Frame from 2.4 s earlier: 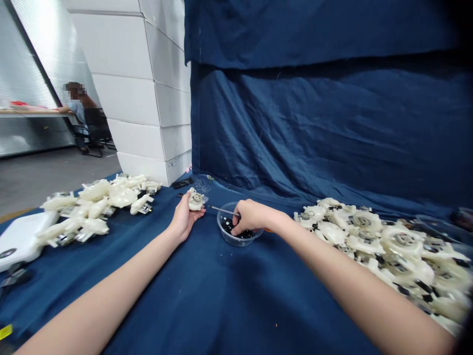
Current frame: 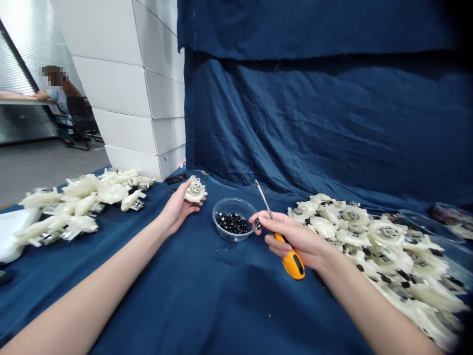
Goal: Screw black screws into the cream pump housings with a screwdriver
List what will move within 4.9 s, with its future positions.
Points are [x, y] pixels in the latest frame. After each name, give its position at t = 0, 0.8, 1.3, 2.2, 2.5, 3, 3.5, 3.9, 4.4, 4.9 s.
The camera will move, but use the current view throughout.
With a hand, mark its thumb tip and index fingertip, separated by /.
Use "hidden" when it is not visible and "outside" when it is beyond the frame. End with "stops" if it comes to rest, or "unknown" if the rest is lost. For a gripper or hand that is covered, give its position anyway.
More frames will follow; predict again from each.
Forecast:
orange and black screwdriver: [279, 238] [295, 254] [294, 258] [290, 250] [296, 250] [290, 252] [282, 257] [278, 265] [291, 264] [298, 278]
cream pump housing: [195, 191] [250, 243] [246, 249] [241, 246] [242, 247] [243, 258] [247, 269] [247, 276] [241, 268] [243, 267]
small black screw: [257, 225] [271, 232] [269, 236] [262, 243] [265, 242] [262, 247] [255, 256] [251, 251] [245, 245] [246, 244]
left hand: [194, 181]/[204, 189] [249, 240]/[258, 232] [249, 269]/[258, 228] [257, 265]/[249, 229] [257, 266]/[251, 233] [257, 279]/[253, 245] [256, 258]/[257, 259] [253, 257]/[256, 267] [250, 245]/[249, 257] [249, 243]/[249, 253]
right hand: [259, 219]/[250, 222] [273, 233]/[265, 231] [272, 239]/[265, 232] [263, 248]/[261, 238] [265, 247]/[261, 237] [263, 248]/[258, 240] [258, 258]/[250, 249] [258, 258]/[245, 251] [285, 274]/[275, 249] [306, 292]/[279, 270]

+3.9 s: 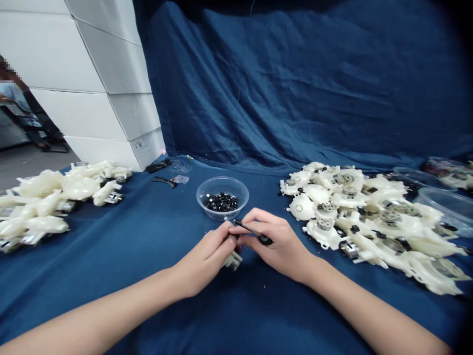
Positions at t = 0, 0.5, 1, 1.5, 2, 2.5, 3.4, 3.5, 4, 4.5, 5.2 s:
orange and black screwdriver: [265, 240] [280, 237] [288, 249] [285, 252] [287, 261] [286, 253] [291, 257] [290, 250] [292, 256] stops
cream pump housing: [232, 255] [225, 249] [228, 246] [229, 245] [232, 245] [231, 239] [230, 243] stops
left hand: [238, 235]/[243, 245] [233, 223]/[234, 235] [233, 221]/[235, 232] [231, 221]/[235, 231] [234, 221]/[238, 233] [243, 231]/[239, 232] [243, 245]/[243, 229] [243, 245]/[242, 229] [241, 246]/[241, 229] [241, 244]/[238, 230] [240, 247]/[239, 232]
right hand: [243, 235]/[228, 230] [274, 247]/[263, 223] [297, 262]/[268, 244] [300, 263]/[267, 249] [290, 270]/[268, 247] [293, 259]/[272, 242] [291, 264]/[283, 241] [299, 259]/[285, 241] [296, 268]/[290, 249] [292, 269]/[290, 250] [304, 266]/[290, 246]

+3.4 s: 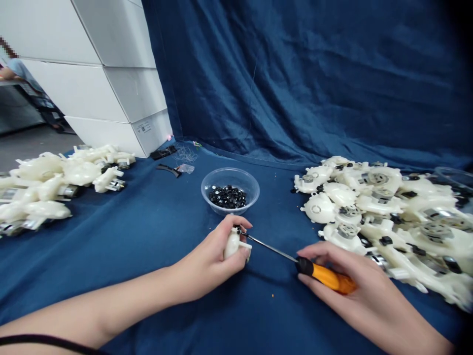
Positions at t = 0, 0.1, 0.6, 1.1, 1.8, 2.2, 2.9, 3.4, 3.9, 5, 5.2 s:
orange and black screwdriver: [305, 266] [305, 260] [308, 267] [304, 268] [310, 268] [307, 271] [303, 269] [310, 269] [312, 281] [314, 305] [330, 307]
cream pump housing: [236, 246] [235, 245] [235, 245] [234, 245] [233, 247] [232, 244] [232, 245] [232, 248] [233, 247] [228, 270] [226, 268]
small black screw: [239, 230] [238, 229] [238, 230] [235, 229] [237, 232] [236, 230] [234, 230] [236, 232] [236, 233] [234, 256] [233, 253]
left hand: [250, 250]/[251, 230] [250, 250]/[250, 230] [249, 251]/[249, 230] [248, 250]/[245, 231] [248, 252]/[247, 234] [247, 251]/[248, 231] [246, 252]/[247, 232] [248, 258]/[250, 233] [248, 258]/[250, 233] [242, 276]/[259, 248] [240, 278]/[259, 248]
right hand: [305, 274]/[296, 247] [315, 270]/[301, 249] [312, 282]/[305, 258] [307, 283]/[304, 258] [322, 281]/[307, 257] [308, 284]/[304, 259] [310, 281]/[297, 268] [316, 286]/[304, 259] [310, 299]/[301, 285] [312, 300]/[304, 322] [320, 283]/[314, 329]

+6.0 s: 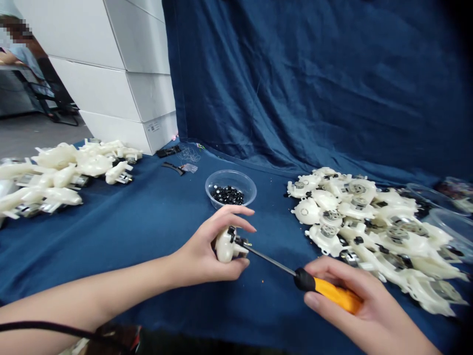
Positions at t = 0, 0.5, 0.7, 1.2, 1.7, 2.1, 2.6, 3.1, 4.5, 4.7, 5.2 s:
orange and black screwdriver: [305, 281] [299, 263] [298, 268] [304, 284] [307, 270] [309, 263] [308, 264] [352, 281] [273, 240] stops
cream pump housing: [229, 247] [232, 243] [232, 245] [232, 255] [234, 251] [234, 251] [234, 251] [233, 252] [229, 263] [228, 269] [227, 272]
small black screw: [233, 235] [232, 227] [232, 228] [234, 242] [234, 235] [234, 234] [235, 232] [237, 222] [247, 247] [247, 251] [247, 254]
left hand: [246, 262]/[253, 233] [244, 257]/[245, 239] [243, 261]/[246, 240] [243, 269]/[251, 253] [245, 268]/[245, 246] [248, 271]/[246, 246] [251, 271]/[248, 246] [248, 254]/[250, 237] [245, 232]/[233, 240] [245, 236]/[234, 244] [245, 238]/[233, 246]
right hand: [301, 290]/[300, 274] [306, 274]/[294, 262] [295, 272]/[322, 304] [302, 271]/[304, 306] [315, 283]/[304, 264] [320, 276]/[305, 250] [311, 272]/[301, 262] [316, 267]/[313, 274] [246, 251]/[245, 245] [247, 256]/[244, 249] [245, 257]/[244, 252]

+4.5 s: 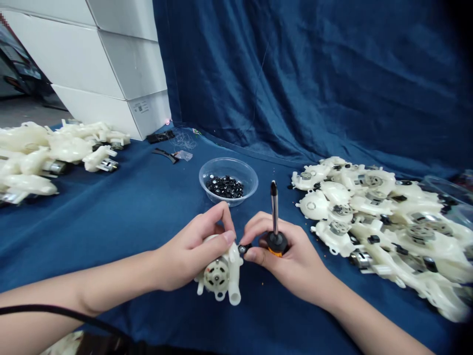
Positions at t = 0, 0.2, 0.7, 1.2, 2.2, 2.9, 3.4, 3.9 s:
orange and black screwdriver: [276, 242] [278, 246] [277, 245] [281, 231] [279, 237] [444, 271] [412, 272] [383, 274]
cream pump housing: [220, 272] [218, 278] [216, 279] [213, 245] [220, 258] [307, 226] [365, 249] outside
small black screw: [243, 250] [243, 256] [243, 259] [244, 238] [245, 242] hidden hidden hidden
left hand: [241, 233]/[227, 240] [241, 238]/[228, 246] [241, 241]/[227, 248] [231, 219]/[231, 233] [242, 231]/[231, 229] [239, 207]/[231, 209] [242, 216]/[233, 220] [176, 156]/[171, 156]
right hand: [242, 255]/[242, 247] [243, 261]/[240, 253] [241, 264]/[239, 256] [248, 241]/[239, 231] [242, 254]/[238, 236] [388, 246]/[377, 236] unknown

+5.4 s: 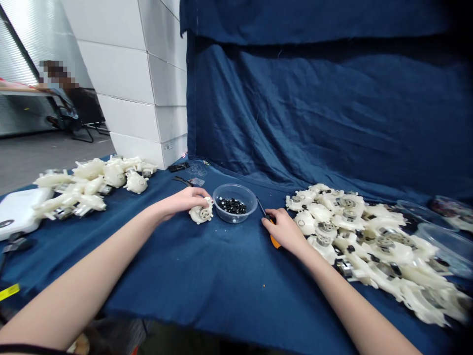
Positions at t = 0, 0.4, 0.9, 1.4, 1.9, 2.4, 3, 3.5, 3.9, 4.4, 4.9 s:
cream pump housing: [201, 210] [238, 222] [272, 195] [268, 196] [268, 197] [268, 197] [258, 228] [251, 248] [256, 244] stops
small black screw: hidden hidden hidden hidden hidden hidden hidden hidden [203, 239] [203, 239] [190, 244]
small black screw: hidden hidden hidden hidden hidden [242, 195] [236, 189] [237, 196] [235, 191] [213, 179] [208, 181]
left hand: [212, 205]/[212, 203] [242, 213]/[239, 209] [238, 216]/[243, 206] [236, 214]/[242, 209] [239, 205]/[244, 198] [245, 195]/[249, 187] [236, 195]/[230, 182] [241, 200]/[240, 190] [242, 196]/[244, 190] [220, 170]/[223, 168] [209, 182]/[213, 166]
right hand: [265, 216]/[266, 209] [247, 228]/[239, 208] [282, 198]/[270, 193] [279, 199]/[267, 195] [279, 199]/[268, 196] [278, 199]/[267, 197] [265, 232]/[256, 218] [264, 243]/[249, 236] [267, 215]/[261, 217] [231, 244]/[222, 243] [189, 247]/[185, 242]

